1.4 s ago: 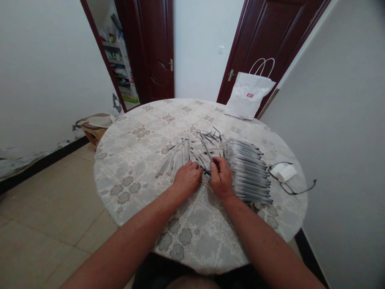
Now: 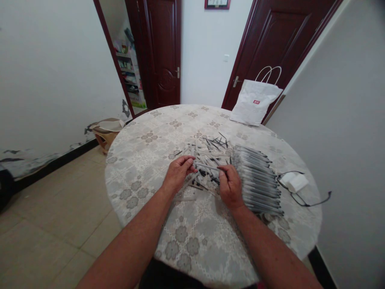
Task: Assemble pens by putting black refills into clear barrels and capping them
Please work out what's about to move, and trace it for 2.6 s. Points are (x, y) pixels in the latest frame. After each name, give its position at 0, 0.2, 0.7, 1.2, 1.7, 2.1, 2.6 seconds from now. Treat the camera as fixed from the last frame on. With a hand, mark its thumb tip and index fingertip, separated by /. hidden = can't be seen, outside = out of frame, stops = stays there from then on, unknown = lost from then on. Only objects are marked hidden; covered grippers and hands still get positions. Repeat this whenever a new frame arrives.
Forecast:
clear pen barrel with black refill: (208, 167) (208, 167) (202, 166) (200, 167) (201, 169) (207, 174) (254, 150)
small pen cap: (193, 161) (194, 163) (189, 158) (189, 159) (191, 160) (200, 164) (241, 146)
left hand: (193, 160)/(194, 159) (194, 160)/(196, 158) (189, 157)/(189, 156) (190, 157)/(190, 156) (193, 158)/(193, 156) (200, 163)/(199, 159) (198, 160)/(197, 161)
right hand: (223, 173)/(218, 170) (222, 173)/(217, 170) (212, 177)/(207, 170) (209, 174)/(206, 175) (208, 176)/(205, 178) (209, 179)/(207, 178) (260, 155)/(257, 150)

